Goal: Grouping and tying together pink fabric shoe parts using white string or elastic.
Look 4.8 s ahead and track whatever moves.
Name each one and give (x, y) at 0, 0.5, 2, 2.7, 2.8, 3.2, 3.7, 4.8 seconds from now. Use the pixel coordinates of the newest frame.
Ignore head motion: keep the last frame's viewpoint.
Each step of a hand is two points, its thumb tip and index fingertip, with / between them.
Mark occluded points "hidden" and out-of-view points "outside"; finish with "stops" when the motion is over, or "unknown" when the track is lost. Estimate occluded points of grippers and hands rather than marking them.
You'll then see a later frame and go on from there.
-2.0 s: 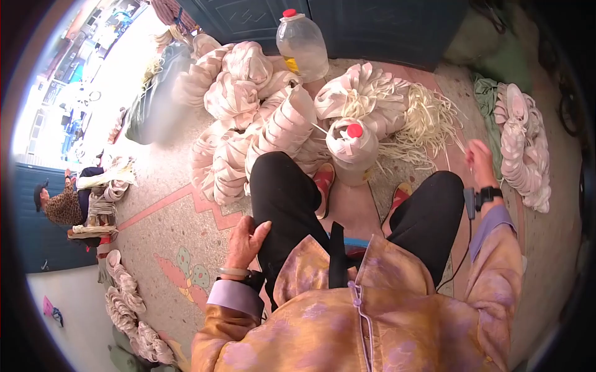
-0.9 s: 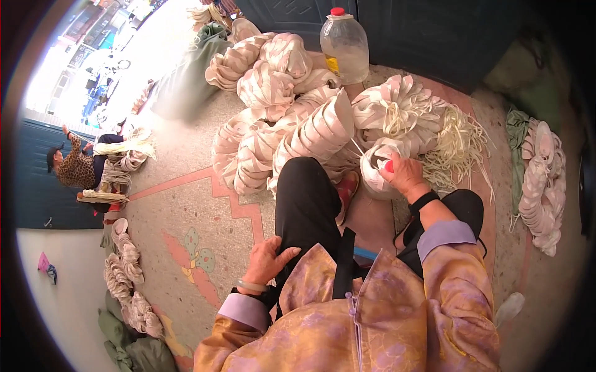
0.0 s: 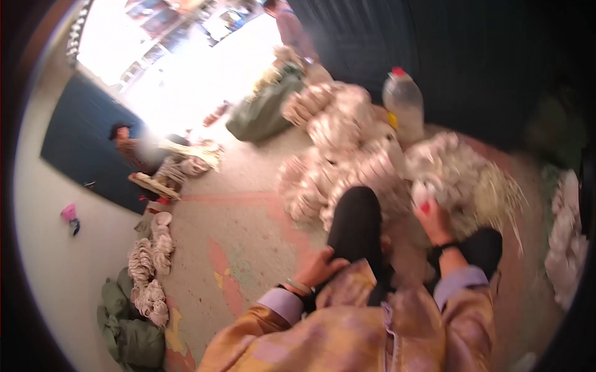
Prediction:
red-capped plastic jug with a pink shoe upper over its neck: (428, 197) (427, 208) (422, 206) stops
left hand: (345, 263)/(327, 263) (336, 259)/(316, 262) (335, 260)/(311, 262) (335, 259)/(311, 260) (336, 258)/(312, 259) (338, 257)/(313, 258) (339, 258)/(314, 259) (340, 255)/(317, 255)
right hand: (417, 207)/(427, 199) (451, 199)/(451, 204) (434, 197)/(432, 189) (433, 199)/(433, 192) (432, 200)/(433, 193) (428, 204)/(432, 196) (427, 198)/(433, 193) (424, 191)/(433, 191)

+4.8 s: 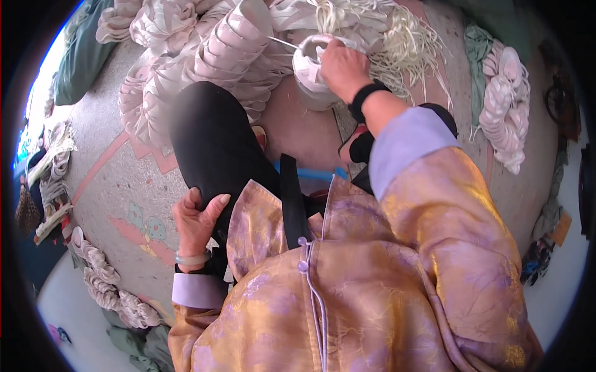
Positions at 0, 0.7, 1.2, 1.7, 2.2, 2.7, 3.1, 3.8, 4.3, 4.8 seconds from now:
red-capped plastic jug with a pink shoe upper over its neck: (319, 73) (323, 72) (323, 71) (325, 72) (330, 69) (344, 68) (338, 66) (343, 91) (345, 89) (344, 94)
right hand: (323, 52)/(337, 51) (336, 61)/(333, 53) (334, 63)/(333, 54) (324, 75)/(332, 61) (320, 79)/(330, 69) (330, 91)/(336, 78) (326, 84)/(331, 78) (342, 111)/(348, 103) (340, 112)/(345, 104) (371, 75)/(373, 76)

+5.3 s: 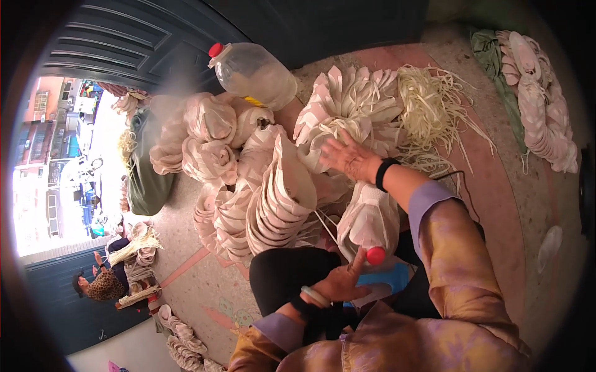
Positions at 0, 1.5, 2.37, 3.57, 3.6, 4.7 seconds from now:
red-capped plastic jug with a pink shoe upper over its neck: (370, 225) (361, 214) (350, 212) (347, 204) (345, 203) (357, 215)
strung stack of pink shoe uppers: (279, 195) (279, 195) (279, 195) (280, 189) (278, 189) (300, 201)
left hand: (365, 291)/(360, 246) (369, 282)/(352, 238) (356, 248)/(342, 212) (310, 209)/(307, 206) (311, 211)/(306, 208) (286, 245)/(281, 235)
right hand: (341, 164)/(328, 158) (346, 167)/(343, 170) (353, 217)/(346, 200) (337, 220)/(331, 207) (339, 215)/(337, 199) (361, 238)/(355, 222)

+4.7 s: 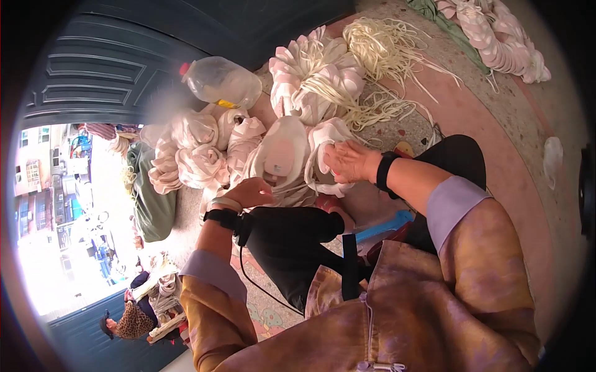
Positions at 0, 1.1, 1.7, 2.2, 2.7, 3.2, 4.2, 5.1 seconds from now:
red-capped plastic jug with a pink shoe upper over its neck: (330, 155) (324, 176) (330, 177) (330, 193) (329, 195) (328, 192) (335, 192) (335, 184)
strung stack of pink shoe uppers: (277, 160) (274, 161) (276, 160) (282, 166) (280, 166) (274, 162) (255, 180) (260, 159)
white tying string: hidden hidden (297, 201) (293, 205) (288, 209) (288, 209) (274, 219) (286, 209)
left hand: (273, 201)/(269, 196) (276, 200)/(273, 200) (285, 205)/(288, 195) (291, 209)/(296, 206) (285, 195)/(287, 191) (258, 194)/(270, 182) (244, 219)/(238, 221) (245, 205)/(237, 208)
right hand: (340, 177)/(329, 162) (308, 196)/(316, 175) (338, 194)/(333, 181) (327, 215)/(324, 208) (340, 212)/(332, 201) (335, 216)/(328, 202) (334, 217)/(325, 200) (328, 209)/(319, 191)

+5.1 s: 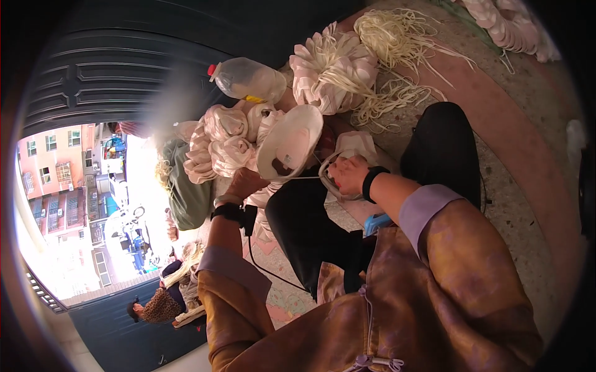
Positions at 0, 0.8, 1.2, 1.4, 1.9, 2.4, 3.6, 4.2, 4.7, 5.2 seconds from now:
red-capped plastic jug with a pink shoe upper over its neck: (348, 163) (352, 161) (346, 176) (345, 175) (344, 177) (348, 175) stops
strung stack of pink shoe uppers: (289, 149) (277, 162) (262, 220) (268, 210) stops
white tying string: (296, 178) (283, 198) (312, 237) (314, 233) (314, 228) (322, 214) (309, 167) (313, 181) (315, 182) (310, 198)
bunch of white laces: (368, 93) (368, 93) (368, 93) (368, 93) (368, 93) (368, 93) (360, 87) (356, 89) (360, 86) (353, 43)
left hand: (268, 183)/(262, 187) (290, 212)/(281, 220) (325, 262)/(312, 266) (321, 254)/(312, 255) (315, 253)/(314, 252) (331, 243)/(328, 241) (322, 190)/(315, 182) (316, 201)/(309, 188) (318, 204)/(311, 192) (326, 228)/(317, 219)
right hand: (345, 188)/(337, 172) (353, 183)/(348, 169) (350, 190)/(342, 176) (349, 192)/(341, 178) (350, 195)/(340, 177) (350, 193)/(341, 177) (366, 100)/(374, 90) (358, 97)/(365, 91) (365, 90)/(365, 95) (366, 47)/(369, 49)

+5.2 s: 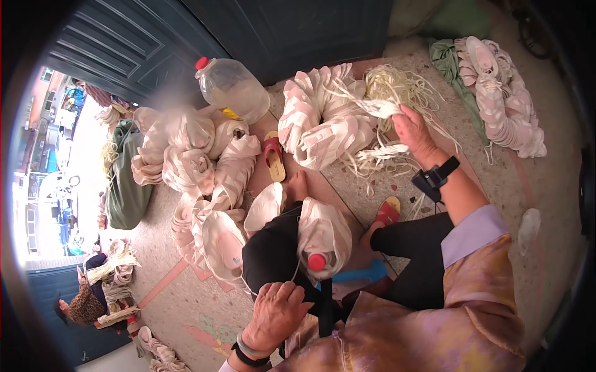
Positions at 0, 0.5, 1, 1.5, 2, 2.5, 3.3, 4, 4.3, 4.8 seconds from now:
white tying string: (295, 272) (279, 298) (279, 298) (287, 281) (296, 264) (295, 274) (278, 283) (278, 283) (278, 283) (284, 282)
bunch of white laces: (382, 110) (462, 101) (479, 121) (381, 191) (371, 188) (374, 191) (512, 133) (527, 200) (494, 218) (417, 204)
left hand: (308, 306)/(301, 297) (318, 329)/(309, 321) (331, 326)/(323, 319) (316, 314)/(309, 311) (306, 283)/(301, 267) (312, 293)/(306, 280) (327, 326)/(321, 319) (318, 323)/(314, 315) (311, 316)/(309, 305) (273, 299)/(273, 301)
right hand: (394, 120)/(393, 122) (518, 60)/(506, 55) (549, 81)/(537, 80) (374, 198)/(370, 198) (368, 169)/(370, 159) (355, 190)/(355, 188) unknown

